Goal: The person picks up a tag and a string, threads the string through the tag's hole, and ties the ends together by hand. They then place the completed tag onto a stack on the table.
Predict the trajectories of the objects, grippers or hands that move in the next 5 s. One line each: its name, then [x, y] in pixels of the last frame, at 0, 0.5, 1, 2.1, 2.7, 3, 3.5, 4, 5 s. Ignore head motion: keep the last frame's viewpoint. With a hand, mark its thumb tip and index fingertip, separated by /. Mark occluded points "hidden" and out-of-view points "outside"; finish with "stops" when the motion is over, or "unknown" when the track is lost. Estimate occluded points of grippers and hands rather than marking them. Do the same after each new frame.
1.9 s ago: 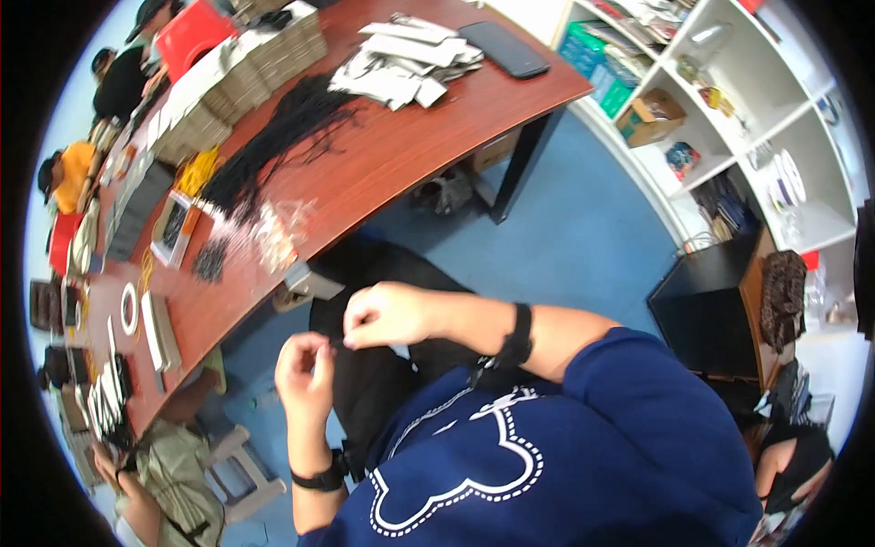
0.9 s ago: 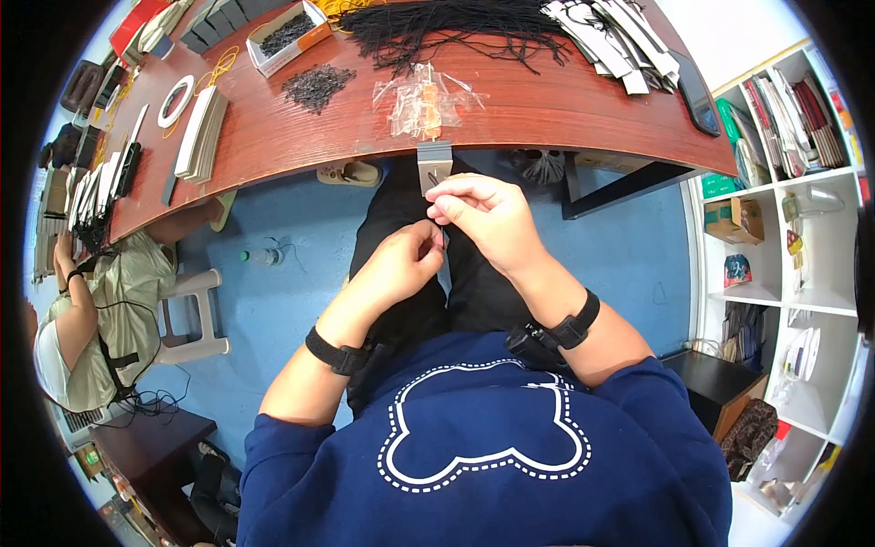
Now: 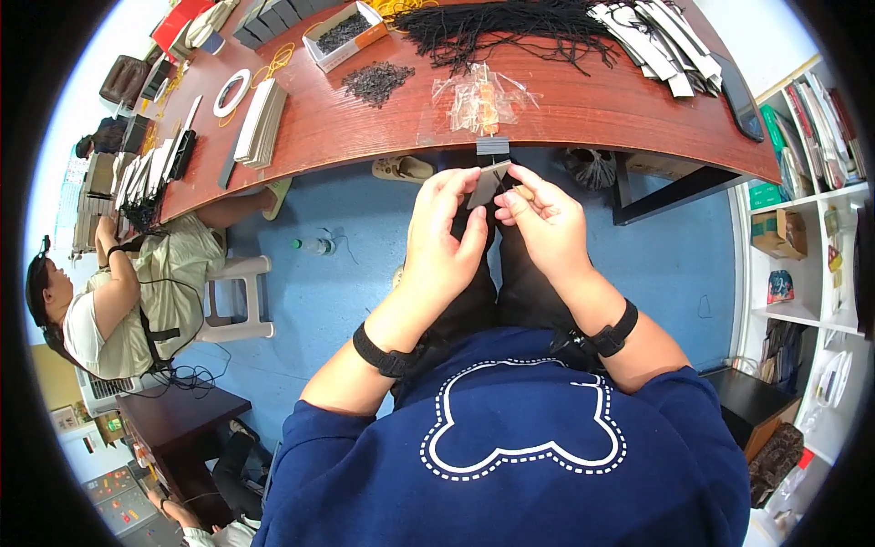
gray-beige paper tag: [487, 185] [485, 195] [498, 208] [439, 216] [651, 15] hidden hidden hidden hidden
black string loop: [502, 183] [507, 219] [508, 212] [493, 254] hidden hidden hidden hidden hidden
beige paper tag: hidden hidden hidden hidden [245, 101] [236, 80] [477, 186] [477, 177] [475, 164]
black string: hidden hidden hidden hidden hidden hidden hidden [568, 61] [613, 104]
left hand: [481, 211]/[477, 168] [495, 224]/[495, 211] [483, 198]/[494, 194] [446, 205]/[444, 219] [249, 114]/[230, 110] [244, 103]/[225, 92] [479, 182]/[487, 178] [475, 185]/[468, 184] [595, 93]/[608, 103]
right hand: [510, 197]/[507, 167] [511, 202]/[508, 218] [514, 224]/[523, 233] [499, 284]/[512, 285] [651, 16]/outside [625, 58]/[624, 37] [490, 179]/[492, 178] [575, 67]/[587, 67] [627, 116]/[630, 119]

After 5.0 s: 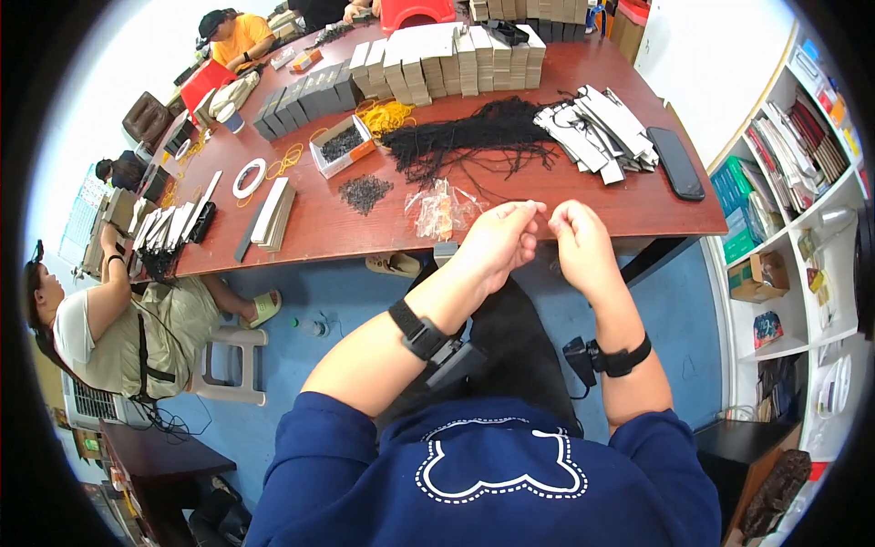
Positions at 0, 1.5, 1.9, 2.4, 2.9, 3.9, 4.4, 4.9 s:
black string: [545, 213] hidden [419, 302] [423, 308] [432, 298] [441, 284] stops
left hand: [531, 207]/[543, 213] [365, 188]/[371, 179] [411, 312]/[411, 293] [419, 317]/[418, 309] [332, 206]/[329, 198] [436, 294]/[437, 273] [435, 295]/[432, 275] [435, 295]/[430, 296]
right hand: [557, 222]/[561, 223] [659, 245]/[653, 252] [430, 300]/[434, 279] [426, 305]/[423, 291] [436, 298]/[438, 300] [450, 282]/[446, 287] [449, 288]/[448, 289] [449, 290]/[449, 288]

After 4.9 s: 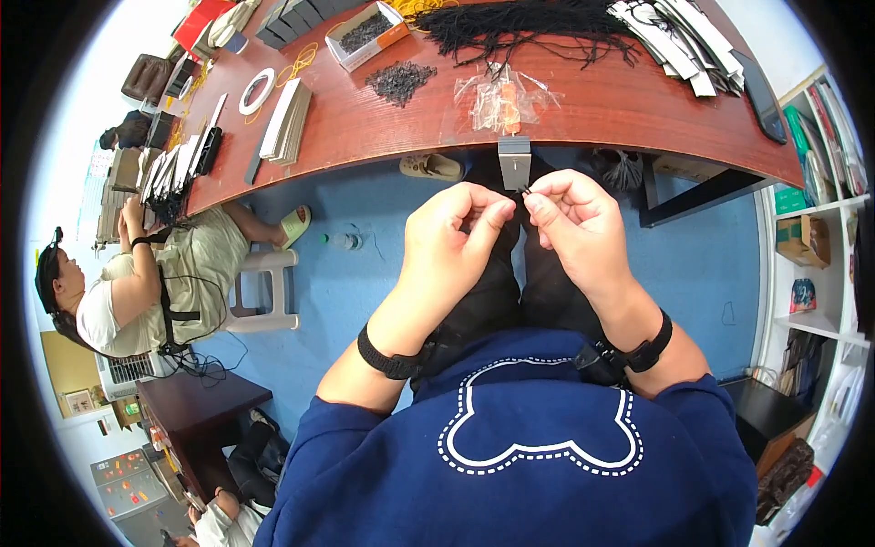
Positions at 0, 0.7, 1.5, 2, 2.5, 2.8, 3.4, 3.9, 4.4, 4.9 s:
black string: [525, 193] [524, 203] [525, 208] [524, 213] [520, 208] [522, 215] [511, 209] [503, 218] [510, 229] [508, 265]
small black plastic fastener: [513, 200] [519, 202] [520, 210] [520, 211] [518, 212] [520, 217] [520, 213] [515, 234] [510, 252] [506, 269]
left hand: [506, 207]/[498, 208] [514, 212]/[503, 207] [515, 219]/[502, 214] [515, 221]/[500, 217] [512, 223]/[498, 220] [510, 227]/[506, 219] [514, 218]/[519, 204] [486, 201]/[490, 200] [504, 251]/[509, 256] [508, 270]/[504, 275]
right hand: [530, 201]/[529, 199] [529, 205]/[537, 212] [528, 211]/[532, 217] [534, 215]/[533, 220] [528, 211]/[529, 215] [531, 214]/[527, 212] [527, 216]/[519, 215] [523, 238]/[530, 236] [524, 248]/[517, 238] [514, 260]/[509, 256]

